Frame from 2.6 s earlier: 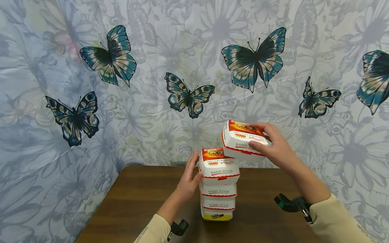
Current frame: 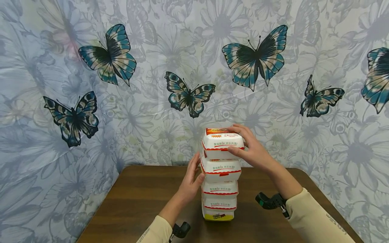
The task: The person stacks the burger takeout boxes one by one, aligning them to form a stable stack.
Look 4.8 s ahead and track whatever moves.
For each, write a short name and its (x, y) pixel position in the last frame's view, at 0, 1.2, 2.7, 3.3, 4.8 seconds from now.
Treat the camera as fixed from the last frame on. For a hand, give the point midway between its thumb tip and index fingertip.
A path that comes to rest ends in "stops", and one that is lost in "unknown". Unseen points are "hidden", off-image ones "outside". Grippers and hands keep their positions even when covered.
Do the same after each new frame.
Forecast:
white and red burger box: (221, 169) (221, 173) (222, 176) (222, 176) (220, 179)
left hand: (201, 162) (208, 170) (210, 171) stops
right hand: (229, 139) (232, 144) (233, 147) stops

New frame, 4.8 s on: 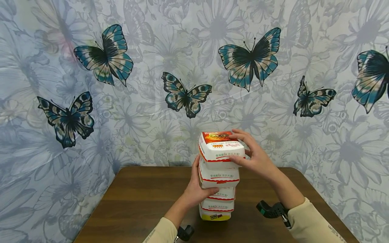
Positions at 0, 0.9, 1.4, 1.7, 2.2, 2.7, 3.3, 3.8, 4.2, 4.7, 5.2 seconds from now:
white and red burger box: (222, 148) (222, 148) (222, 149) (222, 149) (222, 149) (223, 147) (222, 146) (220, 144) stops
white and red burger box: (219, 177) (219, 177) (219, 178) (219, 178) (219, 178) (219, 176) (219, 175) (218, 173) stops

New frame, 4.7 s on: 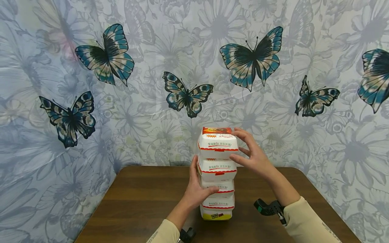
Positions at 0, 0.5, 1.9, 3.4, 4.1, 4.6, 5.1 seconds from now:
white and red burger box: (218, 142) (219, 143) (219, 146) (208, 147) (215, 149) (219, 149) (220, 149)
left hand: (206, 171) (206, 166) (208, 167) (196, 162) (202, 162) (207, 161) (208, 161)
right hand: (232, 145) (233, 147) (234, 151) (235, 163) (236, 169) stops

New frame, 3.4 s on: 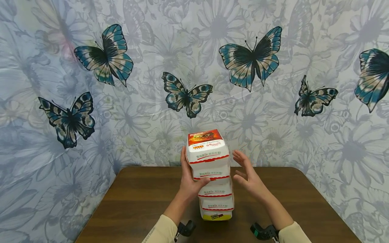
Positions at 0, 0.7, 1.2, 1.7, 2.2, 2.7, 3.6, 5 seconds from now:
white and red burger box: (207, 148) (215, 149) (218, 149) (220, 149) (222, 149) (225, 149) (227, 144) hidden
white and red burger box: (210, 173) (216, 176) (219, 176) (220, 176) (221, 175) (223, 175) (224, 171) (222, 166)
left hand: (196, 162) (202, 162) (206, 161) (208, 161) (206, 161) (207, 162) (206, 164) (212, 171)
right hand: (235, 163) (236, 169) (237, 168) (237, 168) (240, 168) (243, 168) (246, 167) (236, 172)

